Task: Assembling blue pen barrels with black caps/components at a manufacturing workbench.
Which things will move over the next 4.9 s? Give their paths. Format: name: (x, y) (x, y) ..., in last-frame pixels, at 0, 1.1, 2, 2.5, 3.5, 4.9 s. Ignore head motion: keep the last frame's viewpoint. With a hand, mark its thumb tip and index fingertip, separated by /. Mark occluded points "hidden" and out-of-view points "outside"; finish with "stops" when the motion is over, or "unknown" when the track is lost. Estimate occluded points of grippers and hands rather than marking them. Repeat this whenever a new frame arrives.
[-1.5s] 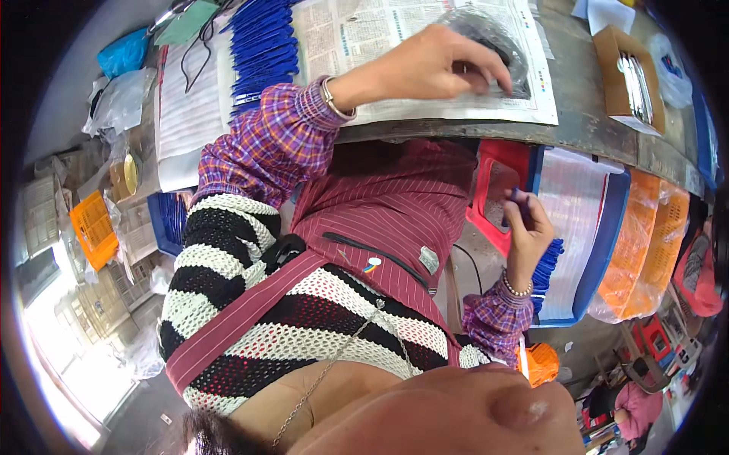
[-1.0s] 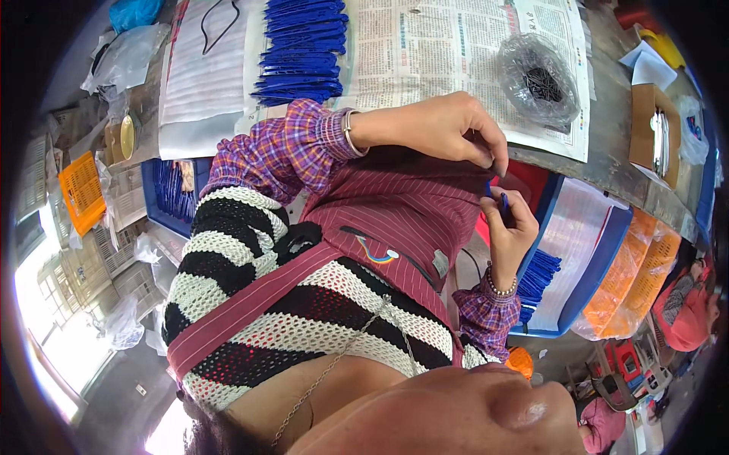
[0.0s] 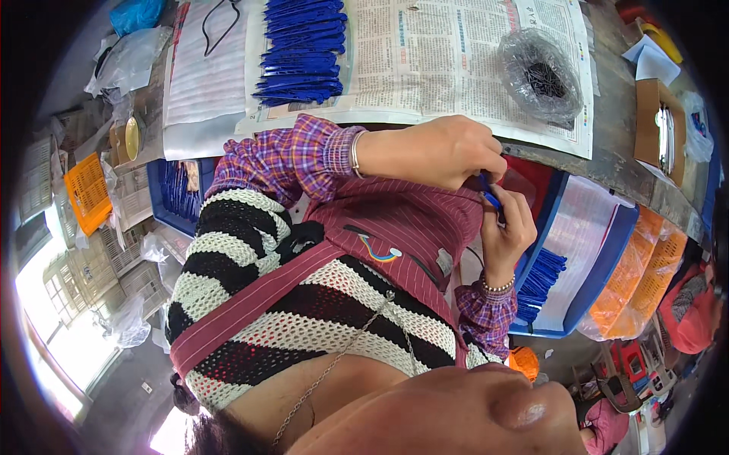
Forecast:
bunch of blue pen barrels: (492, 199) (510, 199) (529, 252) (525, 247) (514, 239) (503, 229)
left hand: (476, 174)/(488, 176) (497, 165)/(506, 156) (508, 69)/(520, 66) (511, 64)/(517, 62) (494, 154)/(515, 163) (482, 189)/(499, 190)
right hand: (492, 207)/(494, 186) (497, 200)/(500, 190) (524, 251)/(531, 242) (519, 249)/(527, 238) (495, 224)/(509, 213) (484, 216)/(496, 202)

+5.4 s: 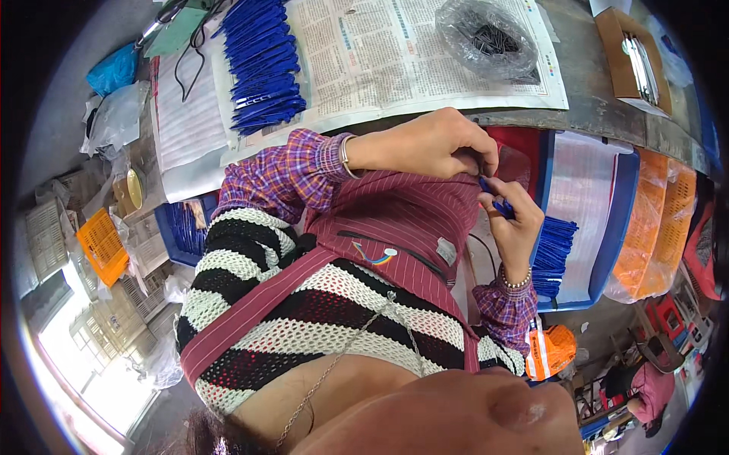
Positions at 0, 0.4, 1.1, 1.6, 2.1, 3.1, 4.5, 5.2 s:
bunch of blue pen barrels: (500, 205) (493, 204) (491, 203) (497, 207) (557, 228) (560, 232) (513, 202) (507, 202)
left hand: (472, 173)/(489, 168) (470, 174)/(487, 170) (467, 160)/(473, 149) (475, 162)/(484, 154) (471, 74)/(484, 69) (461, 48)/(475, 42) (495, 154)/(506, 148) (478, 175)/(486, 170)
right hand: (481, 197)/(490, 180) (485, 199)/(490, 179) (494, 205)/(489, 177) (495, 208)/(493, 180) (548, 222)/(557, 217) (545, 217)/(549, 213) (489, 189)/(485, 180) (480, 190)/(479, 182)

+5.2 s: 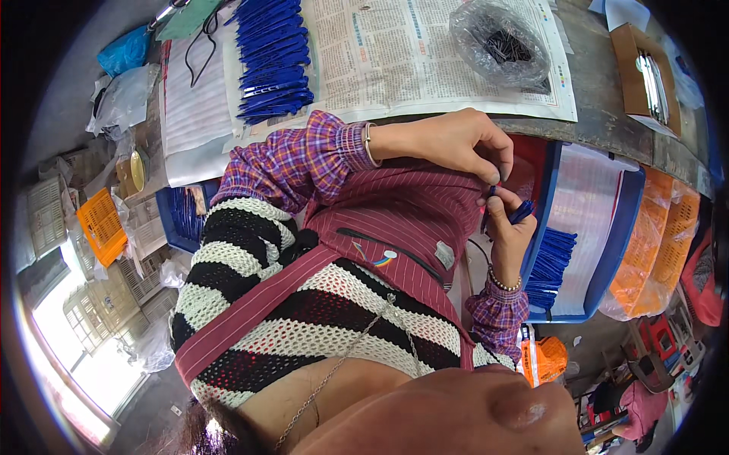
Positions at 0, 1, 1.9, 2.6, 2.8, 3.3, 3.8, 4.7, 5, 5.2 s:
bunch of blue pen barrels: (517, 212) (517, 210) (520, 211) (535, 194) (541, 181) (560, 231) (551, 234) (552, 237) (574, 246) (573, 239)
left hand: (491, 182)/(499, 177) (489, 182)/(495, 175) (494, 180)/(503, 174) (502, 124)/(516, 149) (503, 139)/(520, 159) (511, 89)/(525, 86) (489, 41)/(494, 35) (514, 53)/(528, 49) (519, 91)/(541, 93) (514, 141)/(537, 143)
right hand: (490, 198)/(489, 189) (489, 198)/(487, 188) (495, 197)/(490, 189) (514, 167)/(504, 146) (510, 154)/(499, 146) (556, 229)/(557, 219) (547, 239)/(551, 223) (549, 241)/(551, 224) (562, 235)/(565, 230) (550, 220)/(552, 212)

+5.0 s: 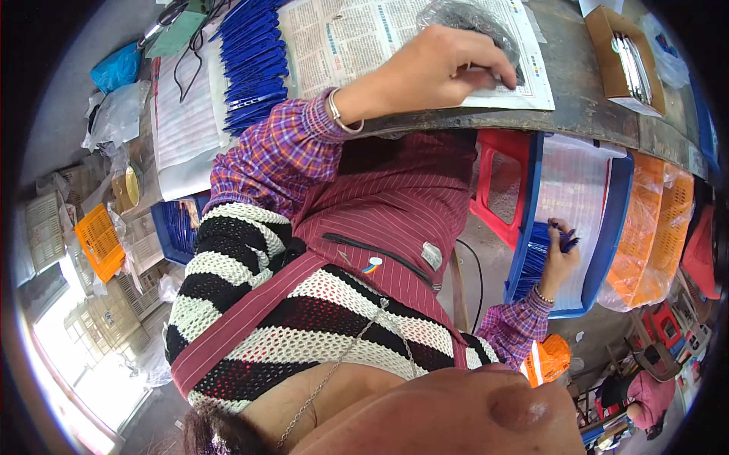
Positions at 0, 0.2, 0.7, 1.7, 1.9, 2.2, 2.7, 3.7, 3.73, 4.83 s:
bunch of blue pen barrels: (565, 239) (561, 230) (520, 202) (502, 204) (496, 206) (490, 205) (498, 207) (555, 228) (559, 233) (546, 233)
left hand: (486, 82)/(509, 82) (486, 133)/(509, 132) (472, 168)/(485, 167) (466, 175)/(481, 171) (465, 176)/(477, 170) (464, 176)/(481, 171) (471, 169)/(481, 156) (466, 162)/(476, 157) (466, 160)/(475, 156) (460, 43)/(469, 42)
right hand: (551, 229)/(553, 223) (535, 212)/(537, 204) (483, 193)/(488, 182) (473, 194)/(486, 183) (472, 193)/(483, 181) (477, 196)/(483, 179) (473, 194)/(483, 182) (542, 207)/(528, 202) (550, 211)/(537, 204) (538, 233)/(542, 224)

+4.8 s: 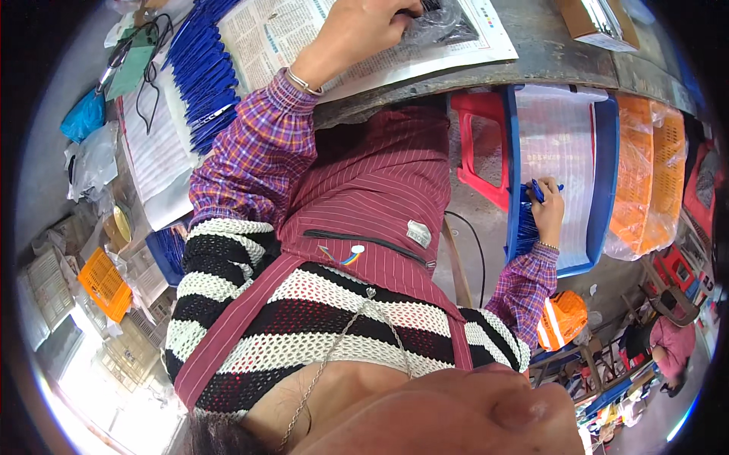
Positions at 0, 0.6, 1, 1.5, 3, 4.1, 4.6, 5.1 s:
bunch of blue pen barrels: (539, 191) (554, 190) (509, 162) (495, 164) stops
left hand: (403, 12)/(413, 10) (408, 2)/outside (436, 61)/(459, 54) (433, 142)/(450, 138) (430, 137)/(448, 131) (436, 144)/(443, 135) stops
right hand: (530, 192)/(533, 183) (531, 174)/(530, 168) (479, 151)/(474, 145) (461, 151)/(462, 146) (461, 155)/(462, 150) (461, 157)/(461, 153) stops

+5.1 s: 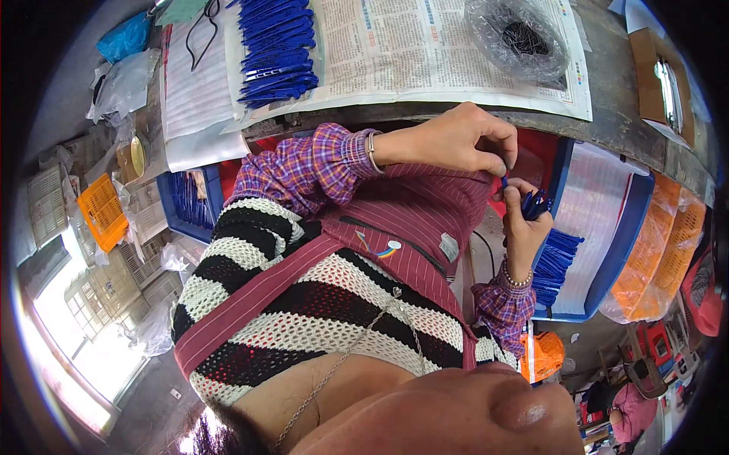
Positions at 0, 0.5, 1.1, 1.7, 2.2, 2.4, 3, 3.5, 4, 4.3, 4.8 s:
bunch of blue pen barrels: (533, 205) (533, 206) (534, 207) (534, 208) (534, 207) (534, 207) (533, 208) (531, 210) (555, 171) (576, 31) hidden
left hand: (498, 172)/(505, 164) (498, 173)/(505, 165) (499, 173)/(505, 167) (500, 175)/(506, 168) (499, 172)/(505, 166) (499, 172)/(505, 165) (497, 182)/(505, 173) (505, 186)/(509, 179) (496, 156)/(507, 143) (435, 122)/(438, 108) (450, 117)/(450, 101)
right hand: (507, 188)/(506, 185) (507, 190)/(507, 184) (507, 190)/(507, 184) (507, 190)/(507, 184) (508, 189)/(509, 184) (508, 190)/(508, 184) (508, 190)/(508, 184) (502, 198)/(504, 191) (517, 170)/(517, 163) (541, 11)/(540, 25) unknown

